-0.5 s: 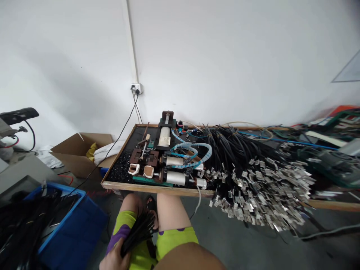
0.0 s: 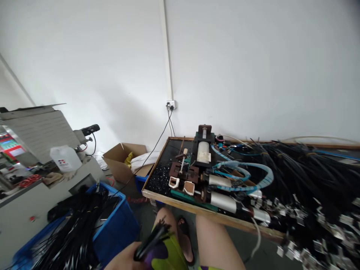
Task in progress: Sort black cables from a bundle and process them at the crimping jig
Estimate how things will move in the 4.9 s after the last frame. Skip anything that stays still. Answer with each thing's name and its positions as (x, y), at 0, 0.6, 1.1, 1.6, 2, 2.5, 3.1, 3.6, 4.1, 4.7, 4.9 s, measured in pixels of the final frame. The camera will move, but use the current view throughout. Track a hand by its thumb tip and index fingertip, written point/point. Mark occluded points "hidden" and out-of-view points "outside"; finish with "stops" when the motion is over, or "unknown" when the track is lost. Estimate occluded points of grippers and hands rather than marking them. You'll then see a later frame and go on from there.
bundle of black cables: hidden (116, 214) (190, 216) (195, 216) (180, 216) (165, 210) (167, 220) (164, 219) (164, 221) (165, 221) (167, 221)

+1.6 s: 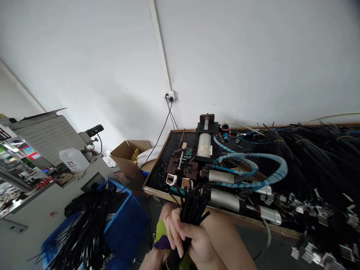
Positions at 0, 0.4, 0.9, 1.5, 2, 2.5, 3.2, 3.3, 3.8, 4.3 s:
bundle of black cables: (190, 214) (175, 215) (158, 210) (160, 219) (157, 219) (157, 221) (158, 221) (160, 221) (168, 227) (166, 225)
left hand: (179, 255)/(176, 253) (180, 245)/(177, 225) (160, 224)/(160, 235) (167, 234)/(163, 241) (163, 232)/(159, 242) (162, 232)/(158, 241) (166, 235)/(163, 238) (168, 236)/(166, 241) (174, 244)/(176, 245) (157, 241)/(162, 238)
right hand: (176, 221)/(184, 237) (161, 217)/(159, 222) (167, 209)/(170, 224) (175, 215)/(189, 232) (174, 212)/(175, 227) (174, 206)/(177, 223) (181, 205)/(181, 224) (181, 203)/(182, 223) (186, 201)/(180, 209) (201, 202)/(194, 200)

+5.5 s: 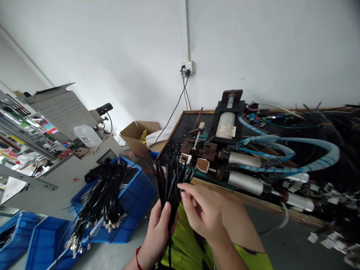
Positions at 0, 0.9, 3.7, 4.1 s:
bundle of black cables: (170, 191) (171, 193) (177, 203) (179, 203)
right hand: (184, 192)/(177, 188) (178, 186)/(179, 193) (184, 193)/(173, 179) (186, 191)/(179, 187)

